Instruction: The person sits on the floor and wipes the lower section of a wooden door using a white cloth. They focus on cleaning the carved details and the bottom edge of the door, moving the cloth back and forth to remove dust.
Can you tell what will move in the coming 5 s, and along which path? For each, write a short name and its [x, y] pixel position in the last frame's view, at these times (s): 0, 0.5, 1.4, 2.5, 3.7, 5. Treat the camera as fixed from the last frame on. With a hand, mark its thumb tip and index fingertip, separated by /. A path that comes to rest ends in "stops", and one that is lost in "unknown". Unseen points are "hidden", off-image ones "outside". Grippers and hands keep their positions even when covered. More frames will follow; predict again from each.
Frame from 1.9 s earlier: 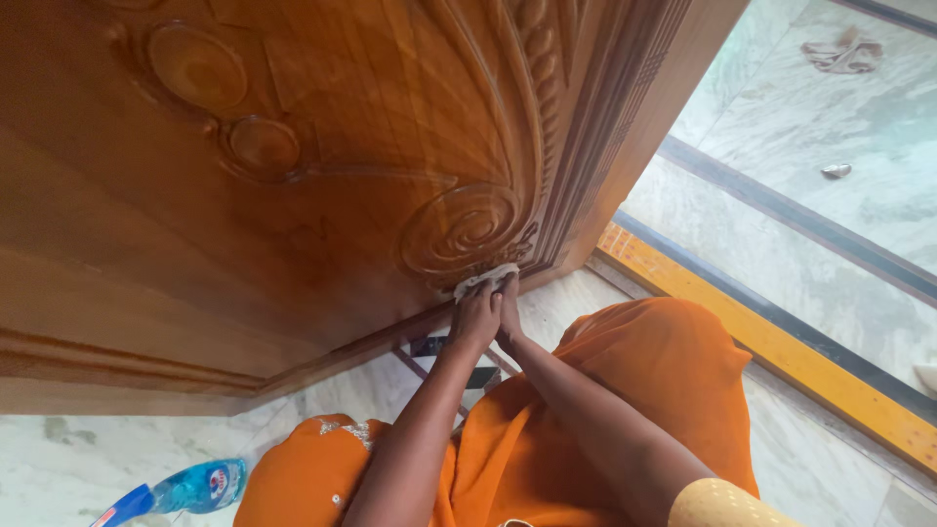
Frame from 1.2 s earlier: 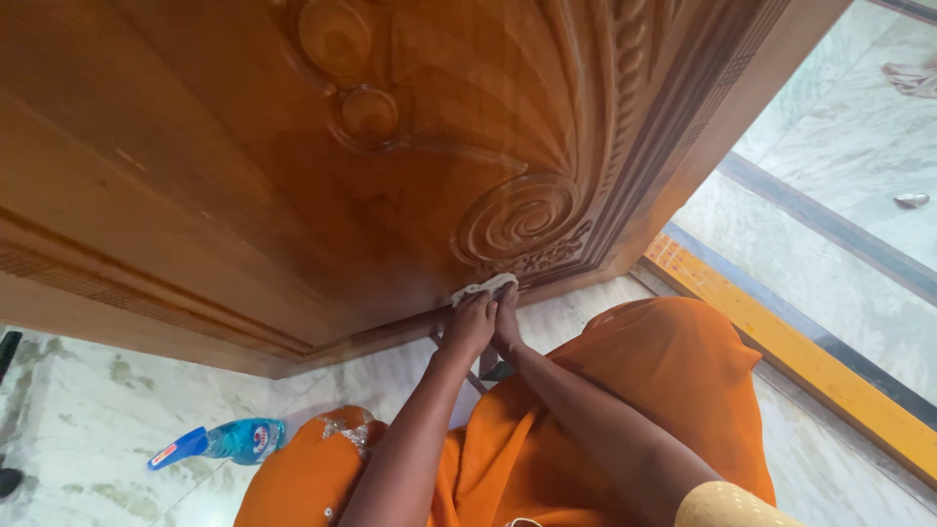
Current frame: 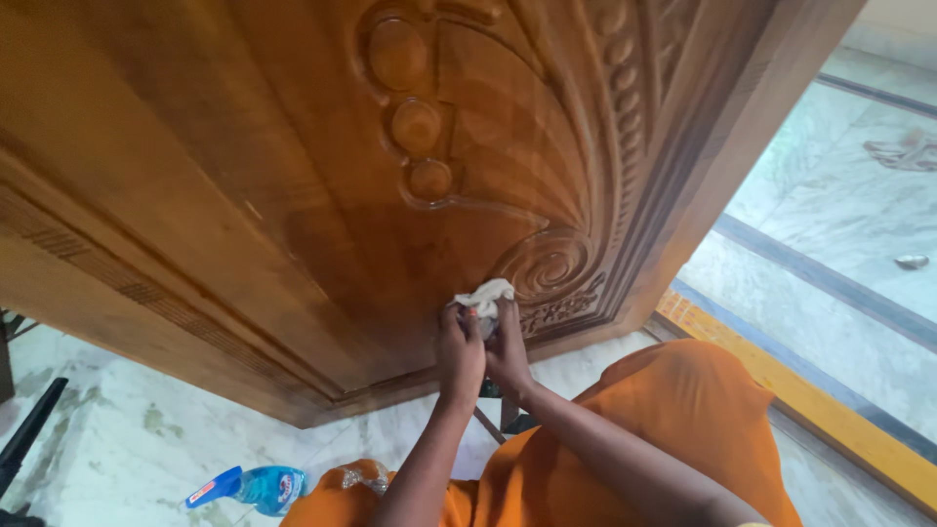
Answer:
white cloth: [486, 297] [504, 270] [626, 235] [625, 257] [678, 230] [618, 299]
left hand: [472, 309]/[464, 300] [490, 294]/[480, 276] [625, 281]/[598, 236] [633, 289]/[615, 258] [680, 259]/[665, 234] [627, 320]/[626, 296]
right hand: [467, 332]/[488, 296] [488, 295]/[517, 260] [609, 264]/[646, 229] [609, 278]/[634, 252] [655, 243]/[707, 223] [620, 297]/[613, 276]

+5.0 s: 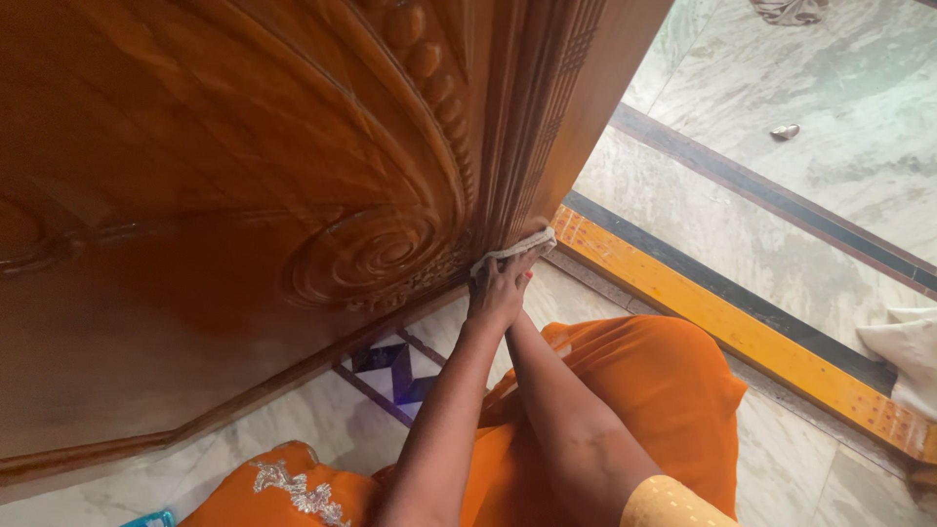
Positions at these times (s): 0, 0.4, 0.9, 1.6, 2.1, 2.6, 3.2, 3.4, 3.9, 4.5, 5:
white cloth: [517, 247] [502, 254] [457, 282] [369, 340] [348, 344] [429, 302] [457, 294] [432, 305] [348, 346] [327, 354] [308, 355]
left hand: [528, 274]/[524, 245] [522, 277]/[523, 255] [487, 293]/[466, 279] [407, 339]/[389, 333] [352, 348]/[341, 348] [438, 315]/[432, 303] [450, 311]/[445, 303] [421, 319]/[421, 315] [349, 348]/[334, 358] [326, 359]/[301, 367] [310, 357]/[283, 361]
right hand: [520, 243]/[511, 217] [500, 257]/[472, 238] [416, 291]/[415, 281] [360, 363]/[376, 339] [355, 340]/[357, 330] [448, 291]/[439, 289] [461, 271]/[465, 259] [437, 289]/[442, 275] [356, 338]/[356, 329] [366, 360]/[360, 348] [349, 358]/[349, 351]

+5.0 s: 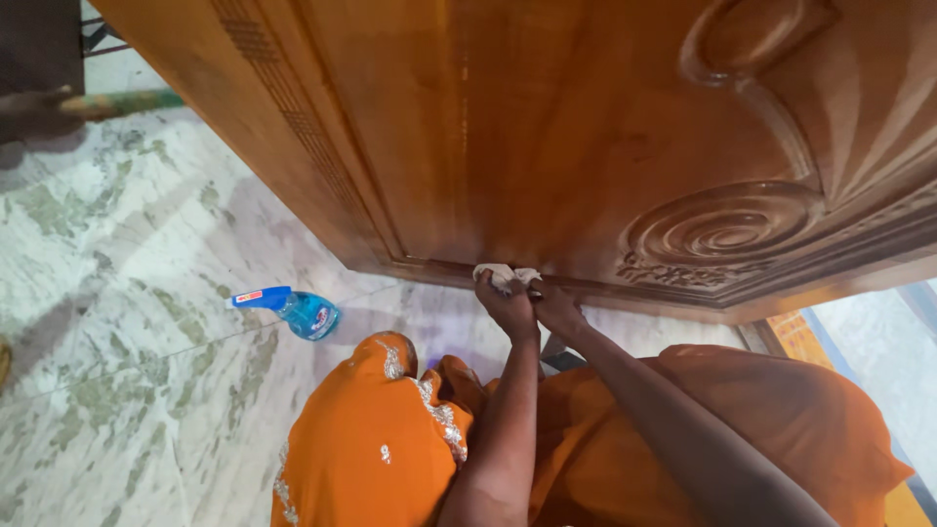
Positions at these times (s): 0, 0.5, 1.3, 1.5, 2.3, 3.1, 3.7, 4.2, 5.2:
white cloth: [505, 277] [462, 272] [431, 273] [437, 274] [513, 285] [622, 299] [606, 295] [581, 267] [645, 292]
left hand: [512, 279]/[489, 269] [464, 272]/[440, 266] [425, 272]/[402, 266] [435, 273]/[413, 269] [516, 282]/[502, 279] [609, 317]/[607, 298] [587, 309]/[583, 294] [560, 280]/[558, 269] [635, 311]/[641, 292]
right hand: [530, 300]/[529, 295] [487, 303]/[478, 287] [470, 310]/[453, 281] [475, 313]/[458, 283] [540, 316]/[529, 296] [634, 313]/[647, 298] [596, 302]/[613, 285] [579, 279]/[589, 266] [651, 306]/[655, 300]

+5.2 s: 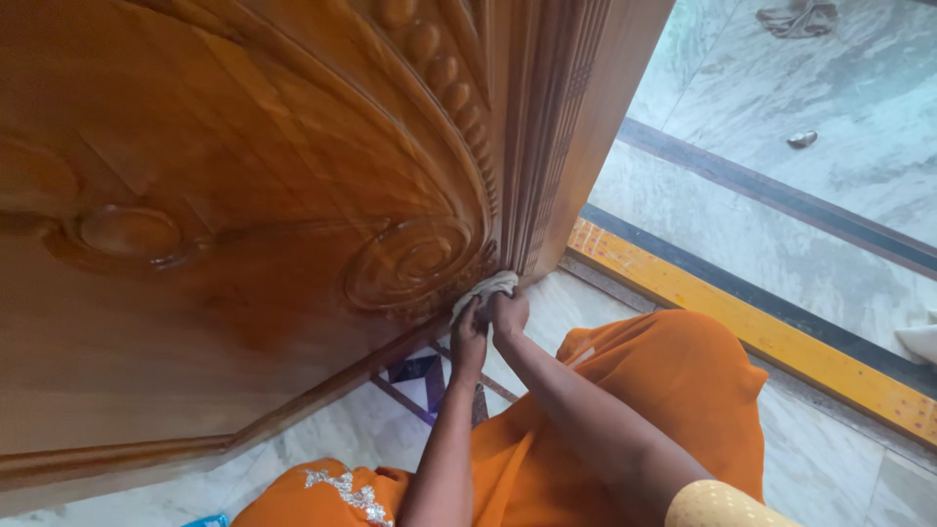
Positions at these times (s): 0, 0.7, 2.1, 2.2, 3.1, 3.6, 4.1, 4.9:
white cloth: [486, 290] [510, 271] [312, 292] [290, 297] [262, 323] [230, 345] [167, 373] [100, 404]
left hand: [482, 316]/[477, 296] [487, 306]/[487, 280] [234, 391]/[198, 356] [228, 403]/[188, 368] [257, 407]/[212, 360] [195, 419]/[156, 373] [154, 437]/[98, 424] [83, 468]/[45, 469]
right hand: [501, 296]/[506, 285] [515, 267]/[522, 249] [291, 319]/[273, 287] [268, 332]/[234, 301] [289, 357]/[245, 322] [242, 378]/[177, 357] [139, 458]/[73, 427] [121, 500]/[36, 475]

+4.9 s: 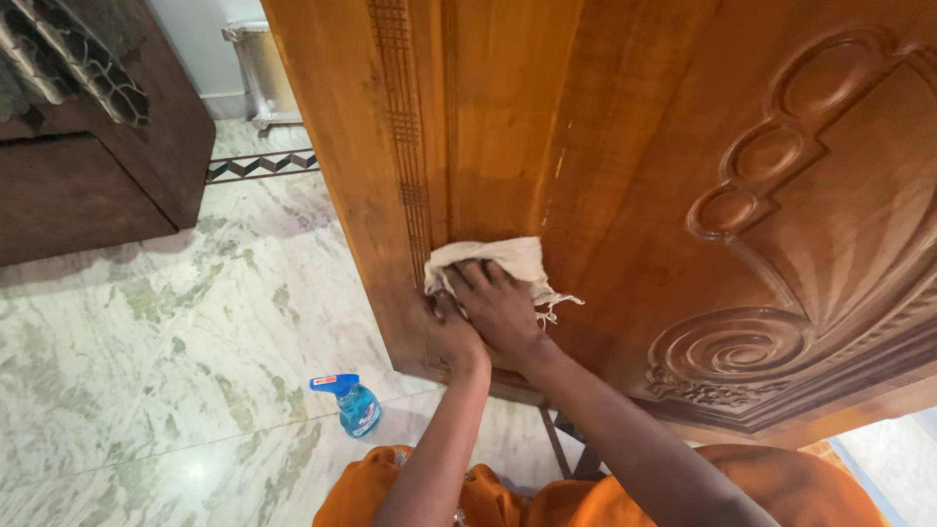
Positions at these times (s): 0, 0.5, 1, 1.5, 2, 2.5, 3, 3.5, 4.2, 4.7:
white cloth: [490, 263] [455, 260] [450, 293] [450, 309] [455, 328] [461, 339] [464, 345] [471, 353] [512, 366] [537, 372]
left hand: [444, 291]/[424, 275] [395, 275]/[380, 258] [398, 296]/[382, 289] [404, 306]/[383, 305] [413, 322]/[396, 321] [420, 333]/[409, 334] [423, 335]/[430, 332] [434, 349]/[447, 344] [481, 352]/[476, 354] [504, 359]/[495, 372]
right hand: [463, 325]/[453, 275] [448, 297]/[421, 263] [439, 337]/[420, 296] [447, 354]/[435, 314] [465, 365]/[444, 333] [467, 371]/[447, 345] [474, 377]/[455, 351] [476, 376]/[460, 353] [520, 397]/[500, 372] [545, 403]/[529, 381]

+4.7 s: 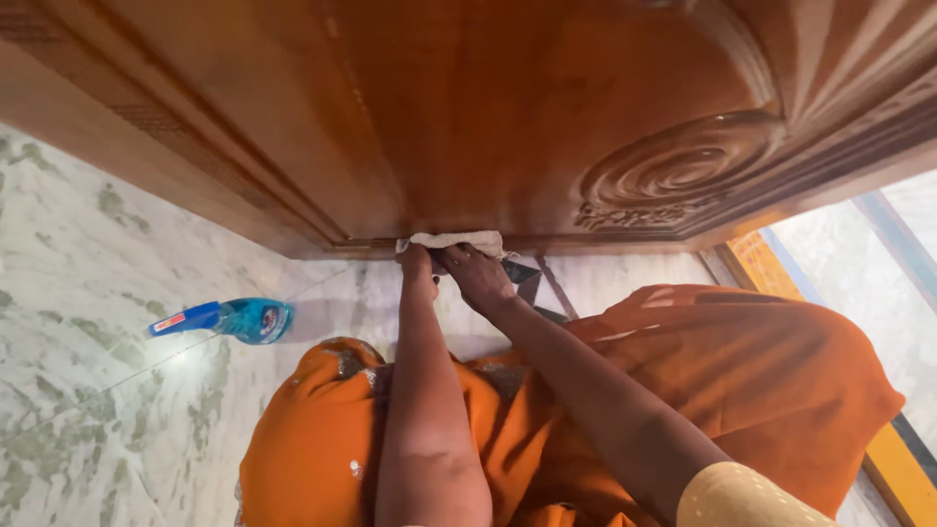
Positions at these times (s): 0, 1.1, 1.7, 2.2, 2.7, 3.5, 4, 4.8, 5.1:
white cloth: [454, 242] [562, 237] [625, 242] [618, 238] [564, 240] [499, 240] [521, 248] [583, 193] [680, 195]
left hand: [415, 235]/[410, 249] [515, 252]/[515, 253] [601, 244]/[597, 250] [602, 246]/[602, 247] [538, 241]/[532, 241] [475, 235]/[461, 245] [500, 243]/[494, 238] [584, 201]/[552, 191] [640, 202]/[605, 179]
right hand: [467, 278]/[444, 258] [544, 262]/[540, 246] [635, 257]/[641, 239] [633, 245]/[644, 233] [569, 249]/[578, 240] [506, 245]/[503, 241] [536, 251]/[555, 243] [618, 203]/[631, 189] [669, 217]/[707, 179]

